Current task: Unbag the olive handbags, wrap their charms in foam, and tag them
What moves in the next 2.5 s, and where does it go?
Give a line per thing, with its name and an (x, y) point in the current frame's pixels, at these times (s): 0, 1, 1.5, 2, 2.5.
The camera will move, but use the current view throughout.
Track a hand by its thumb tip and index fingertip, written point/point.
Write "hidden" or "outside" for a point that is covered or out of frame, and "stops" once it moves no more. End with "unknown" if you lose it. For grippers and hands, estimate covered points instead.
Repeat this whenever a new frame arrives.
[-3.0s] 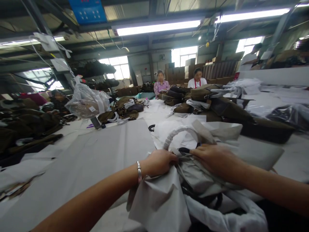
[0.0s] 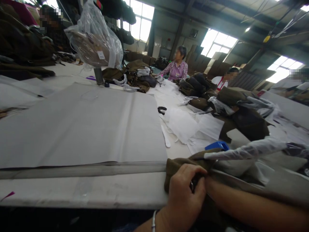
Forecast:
olive handbag: (212, 197) (198, 184) (197, 180) (245, 200) (255, 218)
crumpled stuffing paper: (275, 171) (275, 171) (275, 171) (249, 176) (269, 163)
left hand: (196, 178)/(202, 171) (192, 168)/(201, 162) (168, 148)/(172, 145) outside (268, 204)/(272, 148)

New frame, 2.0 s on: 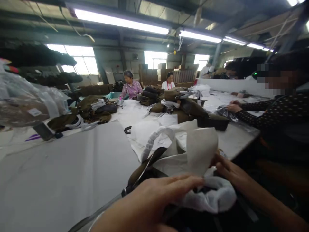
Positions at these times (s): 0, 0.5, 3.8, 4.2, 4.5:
olive handbag: (164, 180) (177, 187) (195, 178) (186, 189) (179, 192)
crumpled stuffing paper: (191, 151) (185, 139) hidden hidden hidden
left hand: (195, 227)/(204, 178) (191, 169)/(180, 130) unknown
right hand: (214, 160)/(205, 151) (190, 166)/(180, 155) (191, 154)/(184, 153) (191, 154)/(183, 156) (187, 155)/(182, 156)

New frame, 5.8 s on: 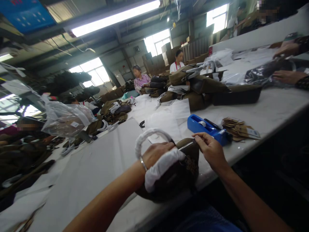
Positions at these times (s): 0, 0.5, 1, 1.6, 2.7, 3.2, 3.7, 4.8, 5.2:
olive handbag: (171, 174) (172, 170) (175, 176) (177, 185) (177, 179) (165, 170) (157, 163) (176, 188) (174, 188)
white serrated plastic tie: hidden hidden hidden hidden hidden hidden hidden (182, 161) (176, 149)
white foam pouch: hidden hidden hidden hidden hidden hidden (178, 121) (202, 133) (201, 133)
left hand: (173, 155)/(173, 155) (132, 169)/(132, 172) (144, 174)/(143, 164) (159, 181)/(162, 189) (186, 207)/(187, 211) unknown
right hand: (195, 136)/(193, 137) (201, 134)/(200, 134) (208, 151)/(211, 135) (191, 166)/(189, 174) (196, 186)/(182, 168) (185, 133)/(184, 134) (178, 133)/(180, 130) (194, 159)/(186, 153) (182, 150)/(180, 146)

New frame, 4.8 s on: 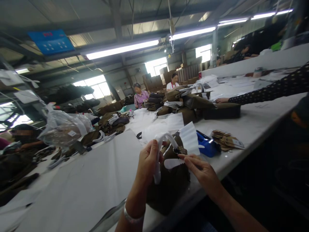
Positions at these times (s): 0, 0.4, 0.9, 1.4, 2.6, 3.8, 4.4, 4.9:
olive handbag: (168, 182) (166, 185) (164, 186) (164, 185) (165, 185) (166, 182) (169, 178) (164, 165)
white serrated plastic tie: (175, 163) (169, 152) (165, 151) (159, 137) (161, 134) (154, 136) (173, 145) (160, 150)
white foam pouch: (190, 138) (190, 138) (189, 139) (186, 135) (189, 135) (191, 134) (192, 139) (182, 132)
left hand: (157, 139)/(165, 146) (157, 145)/(162, 146) (158, 148)/(156, 139) (156, 132)/(155, 132) (159, 139)/(161, 133) (151, 127)/(147, 123) (165, 143)/(163, 148) (154, 155)/(156, 145)
right hand: (184, 159)/(178, 157) (174, 152)/(173, 150) (168, 150)/(169, 161) (169, 146)/(165, 141) (160, 135)/(158, 138) (163, 144)/(159, 145) (195, 134)/(196, 128) unknown

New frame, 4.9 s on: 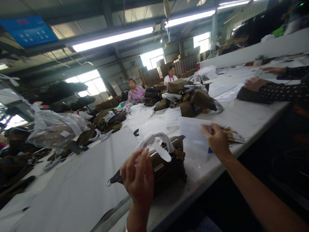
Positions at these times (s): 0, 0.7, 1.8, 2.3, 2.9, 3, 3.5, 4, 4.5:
olive handbag: (159, 169) (150, 166) (152, 164) stops
white foam pouch: (180, 128) (170, 120) (181, 127) stops
left hand: (149, 158)/(150, 148) (162, 170)/(167, 161) (188, 183)/(192, 184) (184, 181)/(188, 187) (169, 163)/(169, 158) (170, 162)/(169, 158) (173, 165)/(170, 160) (174, 167)/(170, 158) (170, 159)/(172, 154)

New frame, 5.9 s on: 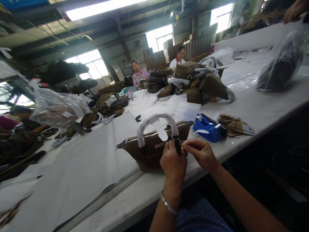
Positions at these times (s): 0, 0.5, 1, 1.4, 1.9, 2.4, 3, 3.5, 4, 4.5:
left hand: (180, 148)/(177, 144) (173, 151)/(172, 143) (173, 152)/(172, 144) (175, 153)/(176, 146) (176, 140)/(176, 141) (167, 142)/(169, 143) (174, 145)/(173, 141) (177, 144)/(180, 144) (186, 148)/(187, 144) (184, 150)/(184, 142)
right hand: (185, 148)/(183, 146) (184, 145)/(180, 145) (182, 145)/(177, 145) (180, 145)/(176, 143) (179, 146)/(175, 142) (190, 146)/(187, 143) (199, 150)/(194, 148) (206, 145)/(206, 141) (193, 147)/(190, 143) (188, 149)/(188, 148)

